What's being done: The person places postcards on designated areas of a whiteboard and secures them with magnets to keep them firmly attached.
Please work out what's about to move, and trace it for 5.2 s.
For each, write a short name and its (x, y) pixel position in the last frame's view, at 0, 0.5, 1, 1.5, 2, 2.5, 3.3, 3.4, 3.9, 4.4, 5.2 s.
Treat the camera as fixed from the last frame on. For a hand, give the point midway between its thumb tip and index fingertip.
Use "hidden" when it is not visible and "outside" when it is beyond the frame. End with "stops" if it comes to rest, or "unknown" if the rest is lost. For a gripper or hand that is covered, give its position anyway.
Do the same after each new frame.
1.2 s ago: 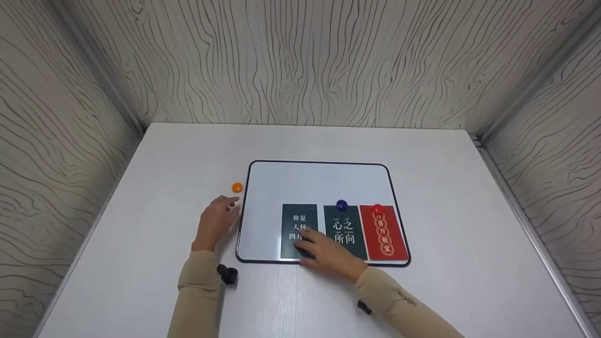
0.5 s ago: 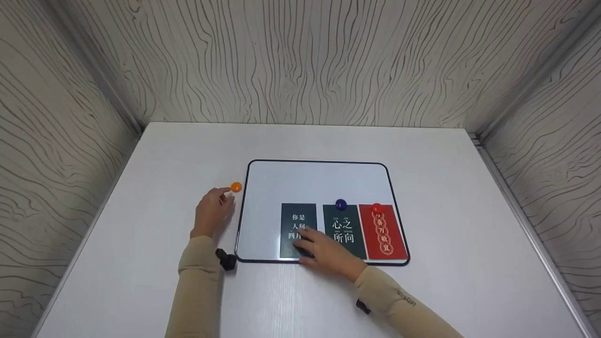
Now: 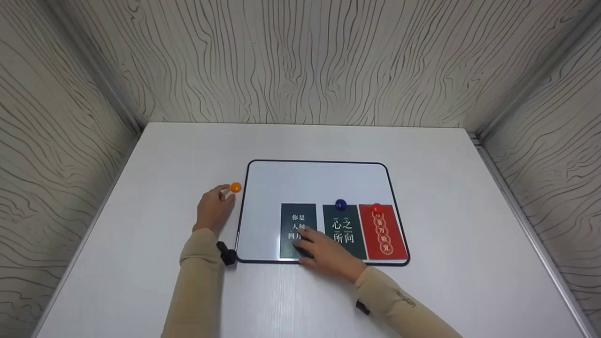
orange round magnet: (236, 187) (236, 187) (235, 187) (235, 188) (235, 188) (237, 183) (244, 181) (245, 181) (252, 185) (263, 186) (278, 191)
left hand: (240, 199) (242, 196) (244, 197) (245, 196) (245, 196) (247, 192) (251, 192) (252, 192) (260, 195) (270, 196) (285, 201)

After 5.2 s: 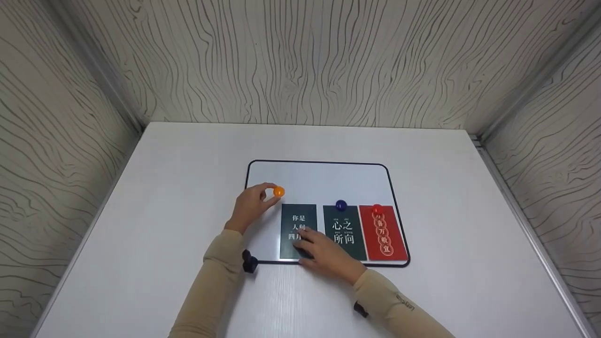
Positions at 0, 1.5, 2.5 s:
orange round magnet: (279, 192) (294, 203) (298, 205)
left hand: (286, 202) (302, 212) (305, 213)

